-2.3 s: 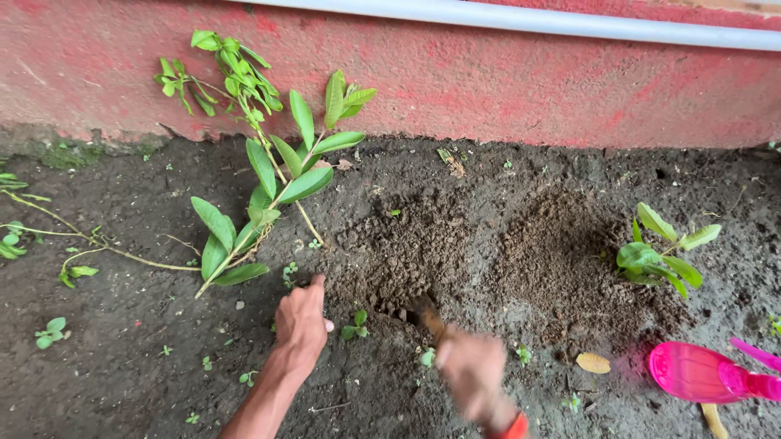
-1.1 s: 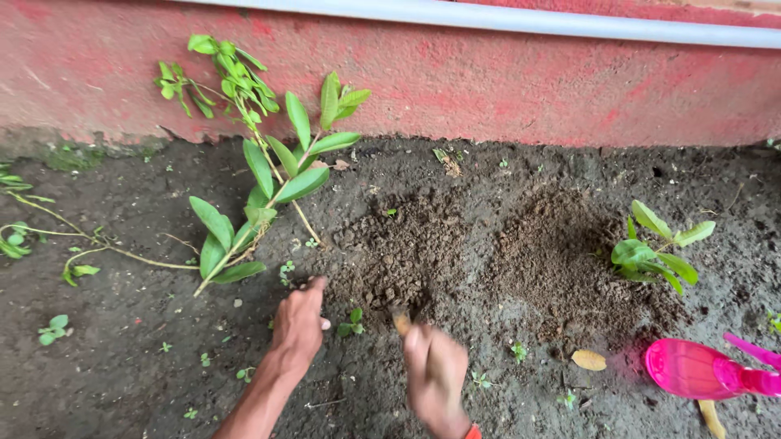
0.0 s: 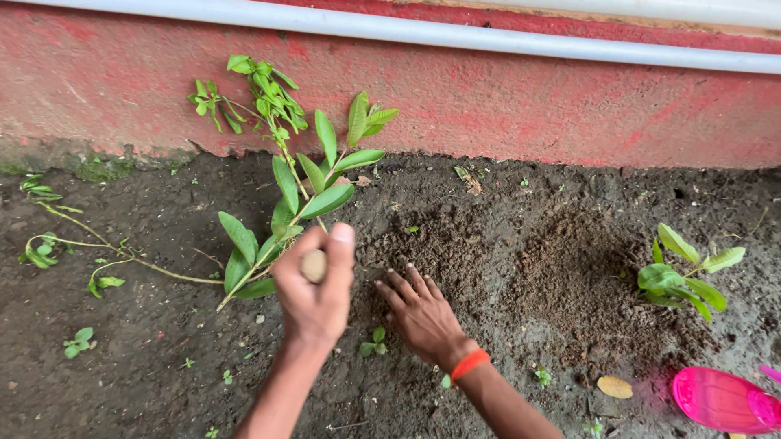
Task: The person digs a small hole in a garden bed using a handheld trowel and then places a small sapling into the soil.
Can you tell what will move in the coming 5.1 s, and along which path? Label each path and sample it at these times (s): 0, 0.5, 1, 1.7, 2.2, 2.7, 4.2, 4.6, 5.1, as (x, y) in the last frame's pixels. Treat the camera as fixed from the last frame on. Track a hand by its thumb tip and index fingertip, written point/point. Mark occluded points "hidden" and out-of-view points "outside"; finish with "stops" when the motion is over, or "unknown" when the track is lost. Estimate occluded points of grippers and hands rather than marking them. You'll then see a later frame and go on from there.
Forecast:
wooden-handled metal trowel: (315, 267) (302, 268) (301, 277) (293, 288) (292, 286) (290, 291) (320, 258) (324, 262) (371, 255)
left hand: (344, 233)/(342, 270) (328, 234)/(318, 274) (327, 246)/(317, 283) (320, 253)/(312, 290) (315, 252)/(311, 291) (316, 253)/(310, 293) (345, 229)/(335, 266) (349, 233)/(337, 269) (398, 243)/(378, 265)
right hand: (390, 316)/(378, 282) (394, 319)/(402, 305) (387, 316)/(402, 314) (410, 241)/(394, 247) (387, 321)/(387, 286) (399, 318)/(411, 289) (381, 298)/(374, 295) (398, 229)/(386, 215) (399, 296)/(389, 267)

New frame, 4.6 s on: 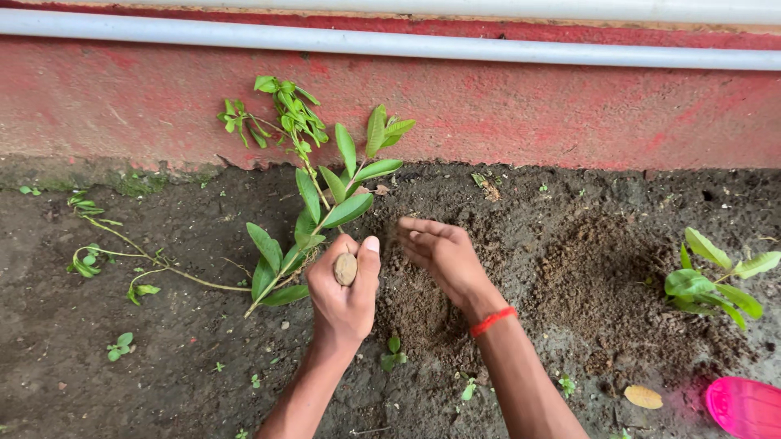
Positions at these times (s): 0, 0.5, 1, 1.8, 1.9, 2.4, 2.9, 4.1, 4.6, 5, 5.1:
wooden-handled metal trowel: (345, 271) (390, 265) (485, 254) (465, 316) (461, 323) (482, 273) (456, 300) (401, 361) (462, 279) (433, 335) (422, 343)
left hand: (369, 243)/(358, 278) (416, 252)/(398, 274) (464, 277)/(436, 205) (367, 341)/(362, 323) (364, 333)/(362, 317) (365, 328)/(362, 340) (365, 326)/(363, 342) (357, 326)/(356, 347) (357, 335)/(358, 341) (357, 323)/(358, 347) (359, 324)/(359, 346)
right hand: (418, 238)/(406, 224) (419, 305)/(409, 275) (451, 233)/(452, 262) (451, 297)/(461, 319) (440, 314)/(453, 314) (530, 232)/(492, 256) (481, 286)/(488, 313) (382, 383)/(395, 404) (490, 246)/(487, 283) (413, 335)/(431, 349) (400, 369)/(422, 364)

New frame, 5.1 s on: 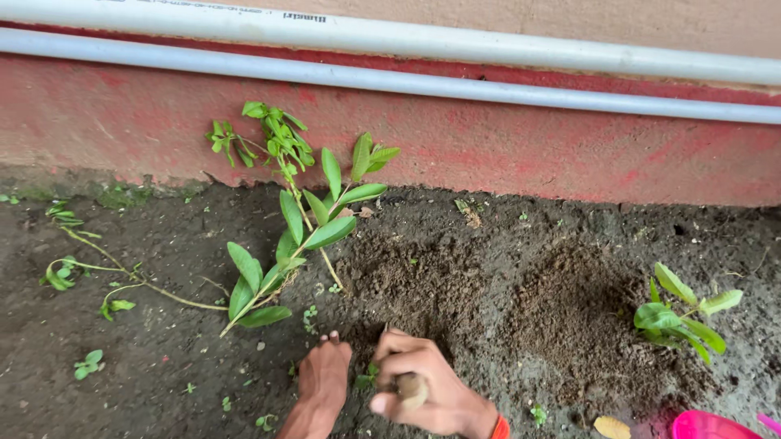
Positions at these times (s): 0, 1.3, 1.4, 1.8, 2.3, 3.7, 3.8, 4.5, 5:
wooden-handled metal trowel: (403, 376) (407, 384) (423, 372) (479, 294) (454, 313) (448, 346) (446, 372) (483, 298) (457, 356)
right hand: (379, 403)/(402, 397) outside (406, 414)/(424, 423) (492, 281)/(476, 305) (468, 306)/(461, 328) (448, 338)/(443, 361) (436, 364)/(436, 388) (510, 281)/(506, 307) (459, 345)/(458, 367)

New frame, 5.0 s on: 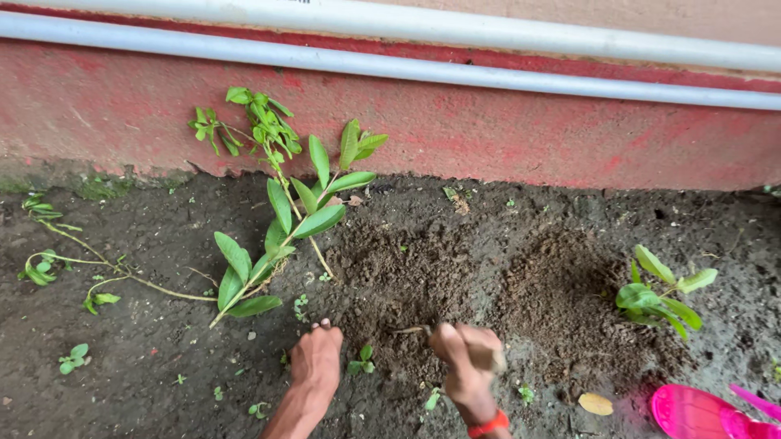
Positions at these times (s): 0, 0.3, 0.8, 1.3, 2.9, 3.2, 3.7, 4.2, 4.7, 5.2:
wooden-handled metal trowel: (445, 338) (481, 267) (408, 383) (492, 297) (446, 309) (467, 385) (487, 325) (448, 281) (425, 389) (477, 284)
left hand: (329, 332)/(330, 348) (324, 324)/(333, 349) (319, 321)/(320, 337) (328, 331)/(331, 339) (329, 324)/(335, 347) (332, 324)/(334, 347) (329, 329)/(331, 338) (329, 316)/(332, 349) (330, 317)/(332, 346) (331, 324)/(340, 352)
right hand: (448, 326)/(447, 348) (487, 252)/(485, 287) (401, 401)/(406, 412) (568, 251)/(541, 278) (439, 280)/(442, 310) (470, 388)/(468, 409) (513, 290)/(497, 309) (445, 241)/(441, 273) (405, 426)/(417, 428) (492, 231)/(491, 234)

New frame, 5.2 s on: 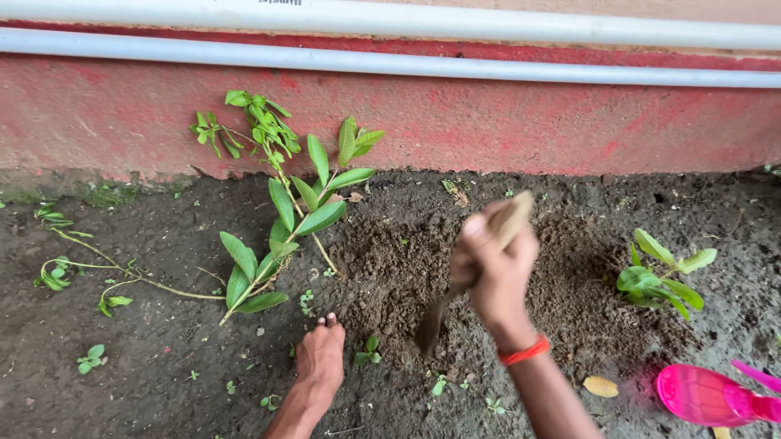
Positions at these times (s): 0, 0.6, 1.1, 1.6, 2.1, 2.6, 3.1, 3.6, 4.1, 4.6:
wooden-handled metal trowel: (466, 274) (386, 374) (432, 301) (426, 315) (400, 379) (488, 271) (444, 385) (500, 339) (454, 279) (479, 274)
right hand: (478, 221)/(479, 226) (368, 367)/(387, 379) (414, 270)/(408, 297) (411, 292)/(421, 320) outside/(412, 433) (502, 243)/(500, 276) (434, 425)/(454, 432) (561, 324)/(542, 348) (450, 258)/(455, 282) (494, 254)/(501, 266)

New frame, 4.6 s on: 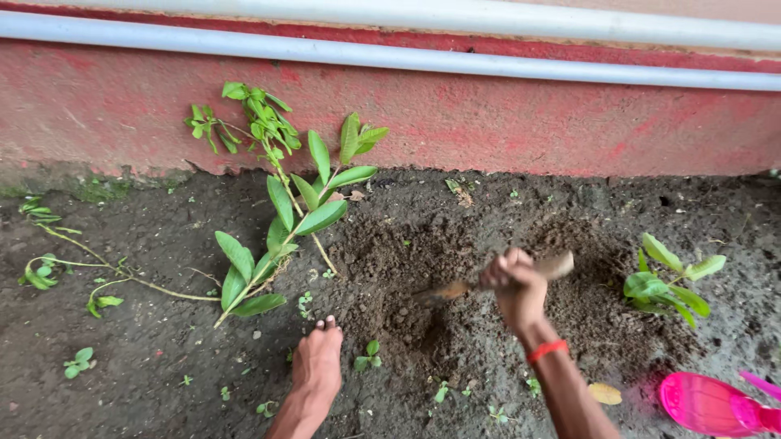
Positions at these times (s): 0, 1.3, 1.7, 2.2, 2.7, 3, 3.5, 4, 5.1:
wooden-handled metal trowel: (488, 282) (463, 375) (495, 272) (455, 327) (483, 303) (492, 290) (380, 369) (493, 274) (504, 249)
right hand: (504, 261)/(511, 273) (451, 344)/(448, 375) (501, 258)/(496, 288) (443, 307)/(440, 334) (534, 268)/(529, 286) (496, 276)/(491, 299) (357, 435)/(371, 429) (493, 257)/(495, 289) (531, 222)/(524, 265)

